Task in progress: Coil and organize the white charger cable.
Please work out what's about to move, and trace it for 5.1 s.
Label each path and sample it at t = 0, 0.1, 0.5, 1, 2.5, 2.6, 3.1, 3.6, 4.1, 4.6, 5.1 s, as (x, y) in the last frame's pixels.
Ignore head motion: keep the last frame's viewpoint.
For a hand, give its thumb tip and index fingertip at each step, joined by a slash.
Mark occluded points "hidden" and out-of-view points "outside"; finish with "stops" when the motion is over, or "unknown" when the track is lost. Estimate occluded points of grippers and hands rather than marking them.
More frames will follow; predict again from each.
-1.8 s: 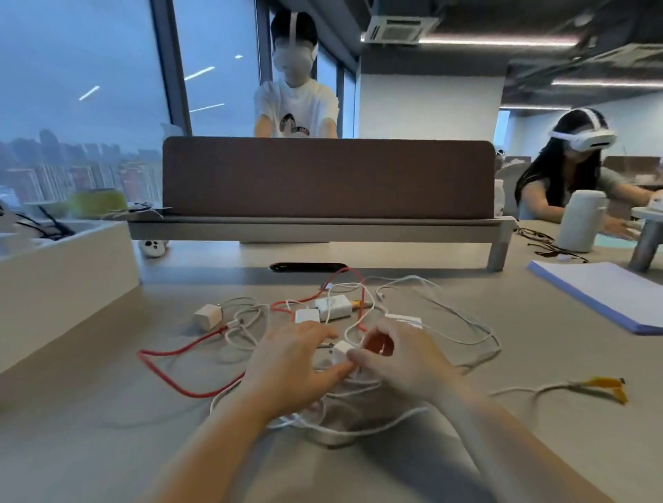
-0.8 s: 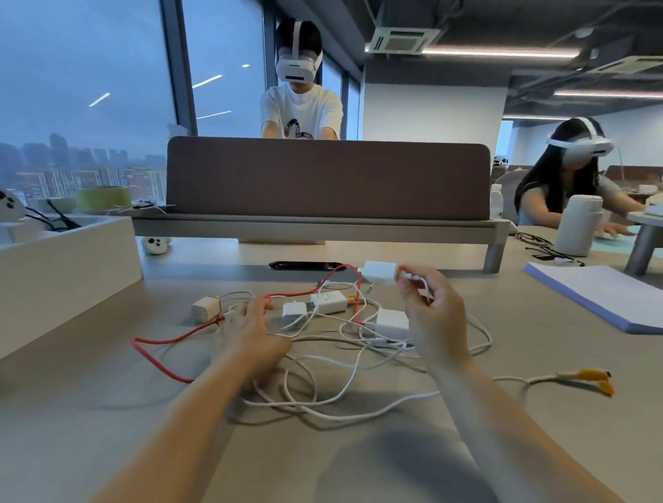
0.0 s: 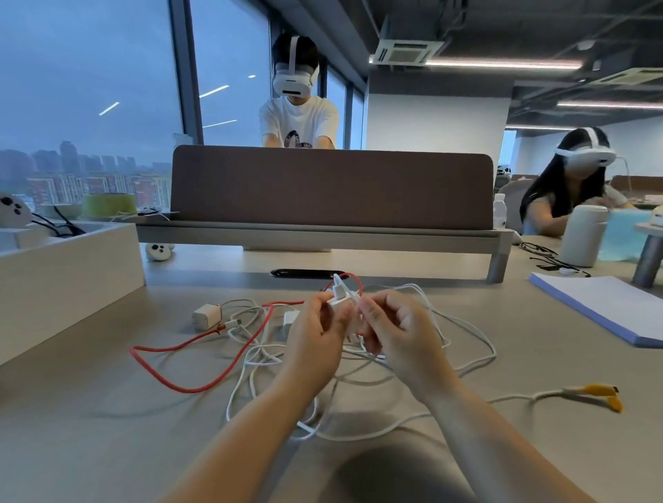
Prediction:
white charger with white cable: (341, 305) (333, 307) (339, 318) (327, 317) (336, 316) (336, 317) (344, 334) (348, 315) (335, 322) (325, 319) (300, 307)
left hand: (349, 302)/(347, 308) (338, 302)/(342, 303) (349, 304)/(343, 305) (309, 280)/(353, 311) (332, 309)/(327, 290) (330, 309)/(327, 289) (342, 324)/(344, 343) (339, 314)/(360, 318) (323, 309)/(353, 325) (318, 295)/(343, 308) (297, 289)/(309, 302)
right hand: (364, 297)/(357, 314) (351, 306)/(346, 331) (369, 298)/(359, 314) (361, 306)/(350, 309) (351, 332)/(353, 329) (355, 327)/(358, 326) (390, 302)/(389, 301) (367, 307)/(372, 317) (345, 327)/(349, 327) (338, 326)/(339, 330) (320, 349)/(314, 343)

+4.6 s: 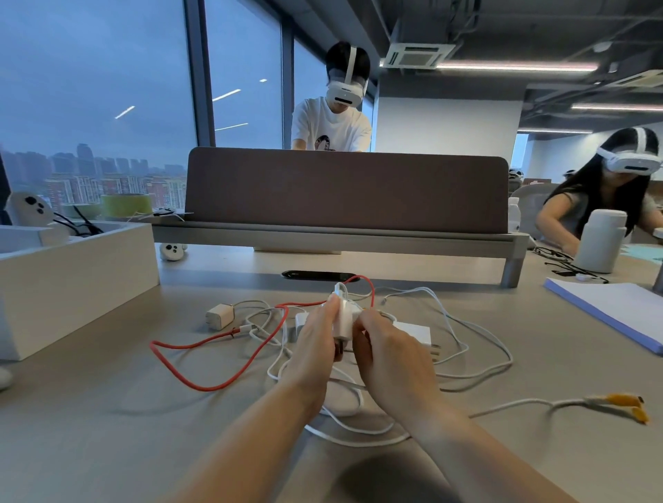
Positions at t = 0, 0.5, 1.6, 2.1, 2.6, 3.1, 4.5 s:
white charger with white cable: (343, 319) (318, 307) (356, 334) (370, 328) (357, 313) (334, 306) (360, 339)
left hand: (333, 296)/(357, 310) (312, 290)/(324, 303) (360, 315)/(363, 330) (363, 322)/(379, 323) (350, 311)/(362, 308) (337, 302)/(329, 300) (358, 329)/(369, 333)
right hand: (354, 327)/(355, 331) (335, 351)/(329, 344) (380, 313)/(381, 316) (382, 308)/(384, 315) (371, 320)/(351, 313) (346, 340)/(345, 353) (389, 306)/(383, 305)

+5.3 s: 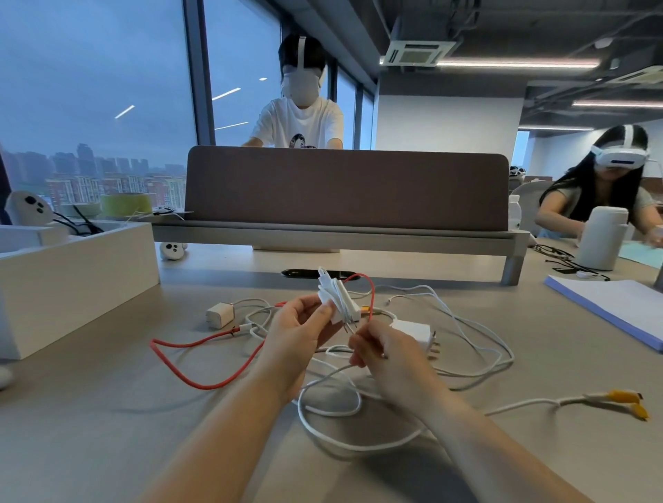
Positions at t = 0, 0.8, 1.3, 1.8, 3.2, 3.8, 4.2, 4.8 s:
white charger with white cable: (338, 301) (349, 324) (358, 339) (366, 337) (321, 295) (344, 314) (351, 319) (351, 327)
left hand: (330, 303)/(336, 298) (344, 322)/(343, 335) (356, 330)/(366, 315) (359, 331)/(376, 315) (313, 304)/(316, 293) (337, 312)/(336, 300) (345, 313)/(352, 304) (345, 316)/(353, 300)
right hand: (351, 336)/(349, 347) (354, 333)/(367, 333) (399, 302)/(392, 302) (395, 303)/(389, 304) (342, 347)/(347, 346) (346, 334)/(351, 333) (366, 337)/(366, 332) (373, 319)/(374, 332)

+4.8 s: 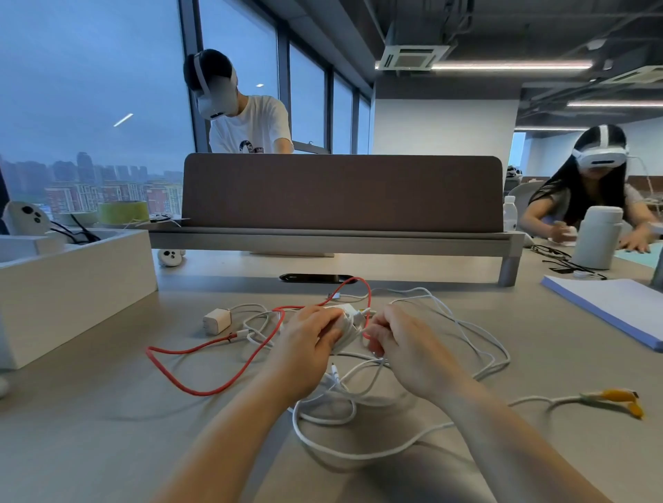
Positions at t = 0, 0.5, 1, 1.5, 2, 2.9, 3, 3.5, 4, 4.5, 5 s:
white charger with white cable: (346, 331) (353, 340) (360, 336) (348, 313) (336, 310) (336, 313) (333, 313) (336, 313) (338, 314) (346, 328) (354, 332)
left hand: (340, 320)/(348, 304) (346, 331)/(357, 314) (350, 335)/(371, 319) (340, 319)/(354, 307) (329, 318)/(330, 308) (336, 326)/(326, 306) (333, 325)/(323, 306) (335, 327)/(323, 308) (336, 331)/(324, 314) (346, 343)/(337, 325) (355, 351)/(356, 321)
right hand: (368, 323)/(369, 335) (373, 322)/(375, 325) (385, 304)/(384, 307) (365, 326)/(357, 334) (353, 355)/(348, 362) (354, 346)/(352, 338) (355, 346)/(339, 350) (352, 338)/(341, 336) (352, 335)/(350, 339) (346, 331)/(350, 336) (352, 326)/(359, 319)

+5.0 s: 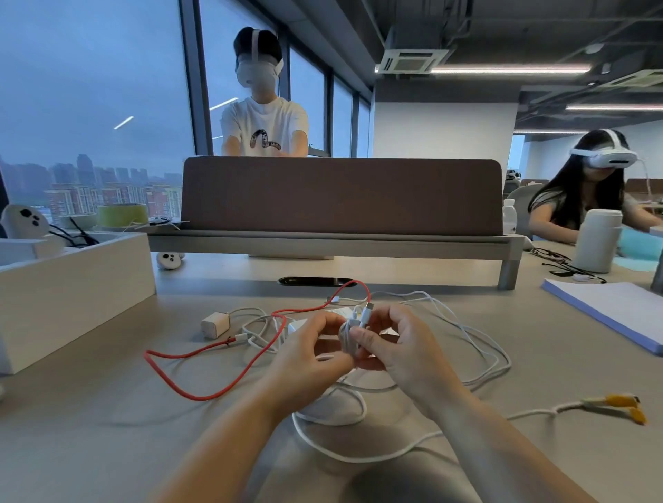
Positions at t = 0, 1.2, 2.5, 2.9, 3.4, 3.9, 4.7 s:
white charger with white cable: (353, 336) (347, 331) (344, 336) (344, 337) (354, 355) (361, 360) (356, 361)
left hand: (355, 355)/(355, 325) (354, 339)/(356, 323) (355, 339)/(352, 334) (357, 341)/(352, 331) (359, 354)/(358, 340) (359, 346)/(360, 339) (354, 332)/(360, 328)
right hand: (351, 331)/(358, 324) (351, 326)/(352, 313) (350, 323)/(351, 325) (354, 327)/(345, 327) (358, 337)/(358, 343) (354, 340)/(361, 347) (359, 331)/(363, 332)

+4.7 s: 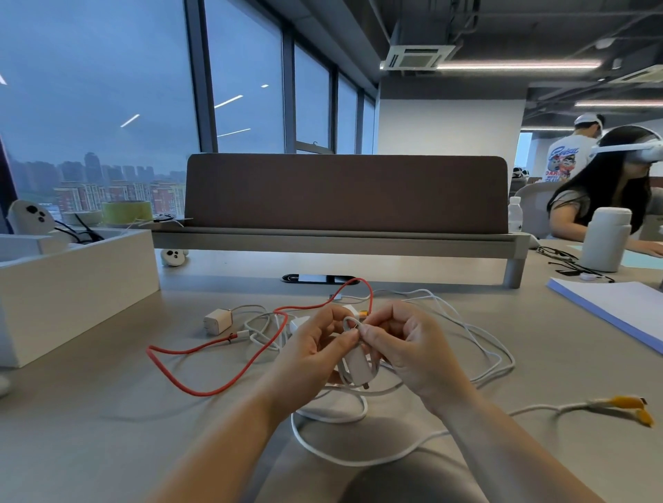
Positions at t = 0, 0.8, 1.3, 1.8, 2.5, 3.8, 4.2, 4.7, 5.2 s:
left hand: (355, 329)/(361, 326) (360, 333)/(367, 326) (369, 351)/(362, 321) (359, 348)/(365, 324) (364, 345)/(363, 331) (368, 346)/(367, 343) (373, 358)/(364, 323) (355, 358)/(369, 332) (350, 358)/(377, 332)
right hand: (360, 328)/(364, 330) (360, 327)/(356, 336) (364, 320)/(359, 333) (366, 326)/(359, 334) (366, 327)/(362, 343) (367, 328)/(364, 349) (362, 328)/(358, 337) (364, 331)/(365, 340) (365, 332)/(365, 340)

